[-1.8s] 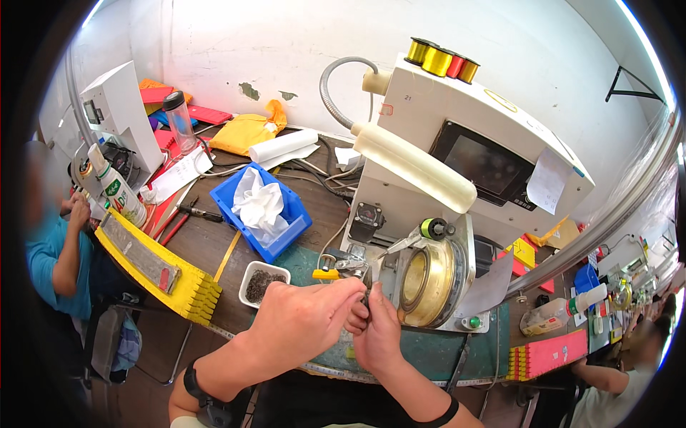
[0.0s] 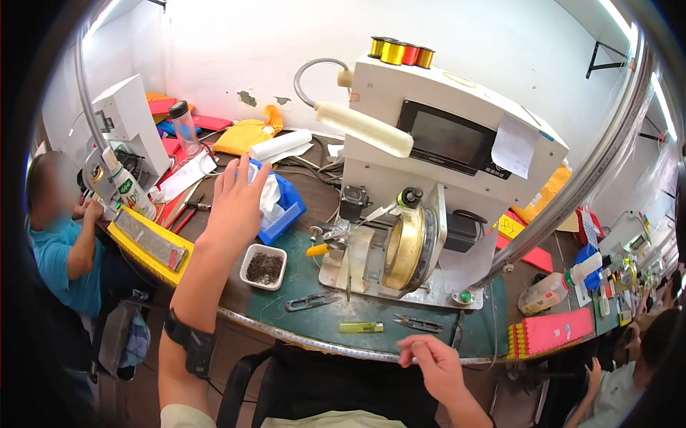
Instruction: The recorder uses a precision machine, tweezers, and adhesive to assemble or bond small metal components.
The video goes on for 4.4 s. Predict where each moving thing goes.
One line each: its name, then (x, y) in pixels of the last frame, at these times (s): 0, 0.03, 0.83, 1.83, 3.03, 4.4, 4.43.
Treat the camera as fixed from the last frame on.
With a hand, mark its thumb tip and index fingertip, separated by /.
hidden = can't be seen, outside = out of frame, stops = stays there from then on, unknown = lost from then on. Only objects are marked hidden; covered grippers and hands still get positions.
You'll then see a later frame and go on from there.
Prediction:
tiny metal hook with thread: hidden hidden (350, 251) (349, 244) (354, 288) hidden hidden
yellow clamp lever: (316, 250) (316, 250) (324, 251) hidden hidden (301, 237) (301, 237)
left hand: (251, 209)/(265, 164) (252, 210)/(269, 166) (330, 259)/(324, 230) (304, 246)/(326, 217) (376, 197)/(387, 197) (323, 295)/(313, 251) (323, 293)/(313, 248)
right hand: (411, 347)/(400, 342) (408, 347)/(395, 341) (370, 253)/(361, 246) (357, 239)/(355, 253) (352, 297)/(346, 299) (577, 298)/(601, 275) (587, 295)/(614, 272)

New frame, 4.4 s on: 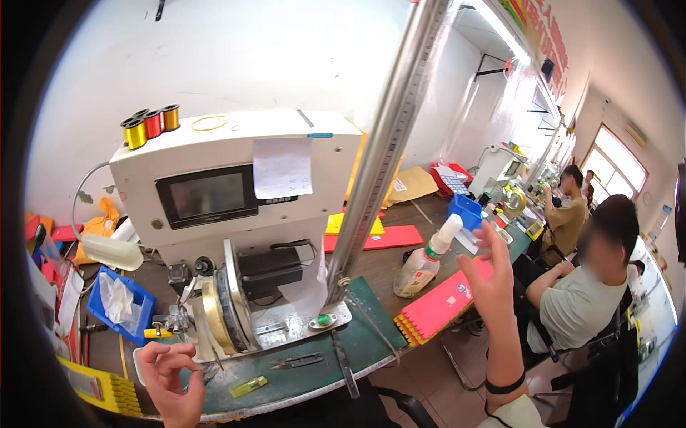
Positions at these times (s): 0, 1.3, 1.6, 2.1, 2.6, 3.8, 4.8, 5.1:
white glue bottle with fine nozzle: (447, 232) (359, 329) (272, 340) (255, 339) stops
left hand: (196, 374)/(163, 341) (210, 376)/(174, 346) (212, 376)/(175, 344) (214, 375)/(178, 345) (215, 376)/(178, 345) (217, 376)/(181, 346) stops
right hand: (460, 261)/(485, 224) (389, 329)/(368, 283) (291, 345)/(277, 310) (262, 350)/(253, 322) (263, 345)/(256, 316) stops

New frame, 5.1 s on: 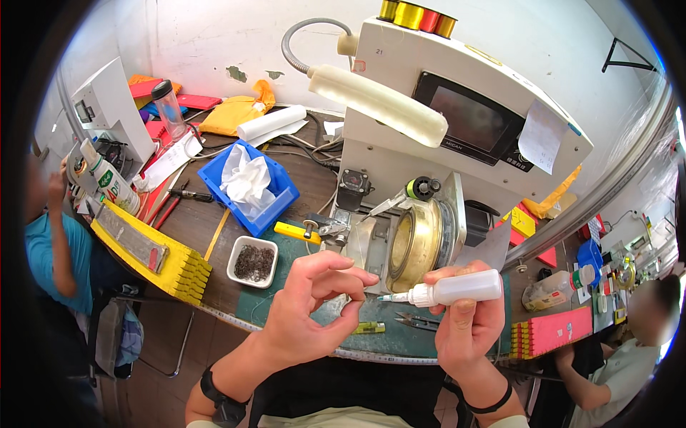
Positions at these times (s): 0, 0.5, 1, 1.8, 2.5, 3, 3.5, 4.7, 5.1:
white glue bottle with fine nozzle: (457, 289) (454, 292) (531, 303) (620, 277) (595, 270) stops
black utility knife: (456, 349) (456, 349) (456, 349) (456, 349) (456, 349) (452, 348) (493, 361) (448, 344) (429, 352)
left hand: (356, 307)/(348, 262) (355, 308)/(347, 264) (355, 309)/(346, 260) (314, 291)/(298, 236) (327, 297)/(309, 245) (330, 299)/(312, 249) (338, 300)/(321, 249) (349, 306)/(337, 261) (348, 304)/(338, 264)
right hand: (459, 301)/(464, 266) (456, 303)/(461, 269) (547, 312)/(540, 278) (616, 281)/(622, 271) (580, 323)/(591, 305) (446, 381)/(443, 354) (487, 372)/(496, 364) (448, 377)/(475, 371) (424, 369)/(436, 376)

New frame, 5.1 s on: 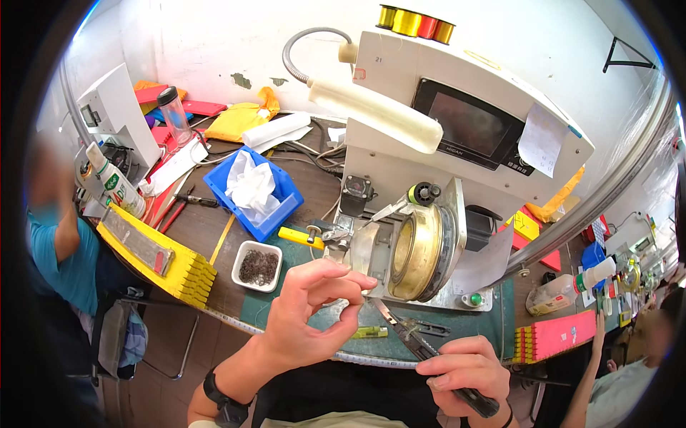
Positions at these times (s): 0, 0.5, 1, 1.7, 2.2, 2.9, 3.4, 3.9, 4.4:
black utility knife: (431, 355) (425, 352) (421, 350) (421, 346) (419, 343) (420, 344) (425, 348) (432, 377) (468, 359)
left hand: (351, 308)/(341, 268) (355, 308)/(346, 269) (355, 309)/(350, 274) (356, 309)/(350, 278) (357, 309)/(352, 277) (359, 310)/(353, 279) (367, 316)/(365, 286) (336, 300)/(325, 256) (378, 256)/(400, 198)
right hand: (425, 373)/(436, 380) (421, 369)/(430, 377) (415, 367)/(422, 374) (415, 366)/(418, 368) (413, 364)/(420, 371) (414, 363)/(425, 365) (419, 366)/(432, 367) (431, 407)/(437, 407) (460, 377)/(463, 362)

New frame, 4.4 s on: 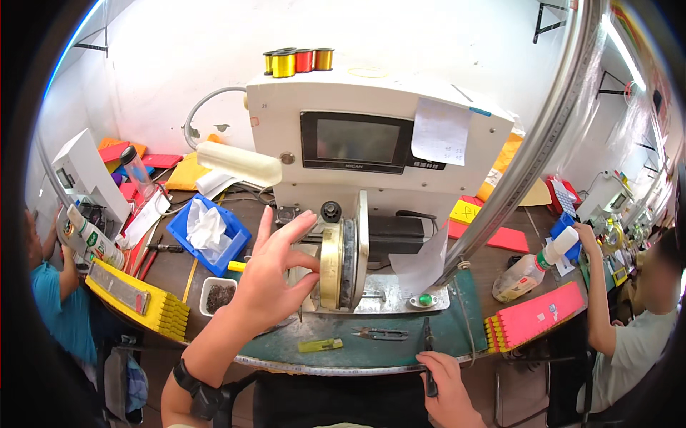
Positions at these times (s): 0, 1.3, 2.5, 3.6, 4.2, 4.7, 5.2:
black utility knife: (429, 358) (409, 333) stops
left hand: (310, 274)/(312, 220) (312, 265)/(318, 199) (320, 271)/(324, 201) (319, 270)/(324, 201) (306, 267)/(310, 202) (390, 391)/(391, 335) (383, 363)/(403, 346)
right hand: (429, 377)/(426, 362) (457, 323)/(442, 299) (366, 277)/(367, 273) (365, 279)/(362, 269) (406, 303)/(390, 305) (408, 352)/(383, 360) (393, 386)/(378, 381)

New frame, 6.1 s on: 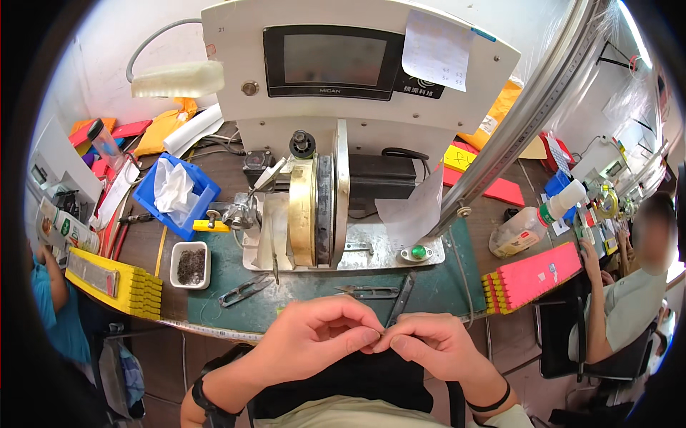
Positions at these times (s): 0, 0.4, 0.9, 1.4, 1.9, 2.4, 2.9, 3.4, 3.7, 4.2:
right hand: (391, 348)/(376, 347) (395, 344)/(382, 334) (384, 354)/(374, 338) (388, 356)/(381, 345) (388, 355)/(386, 349) (385, 352)/(386, 348) (383, 345)/(385, 340) (385, 351)/(381, 347) (385, 352)/(381, 349) (387, 357)/(381, 354)

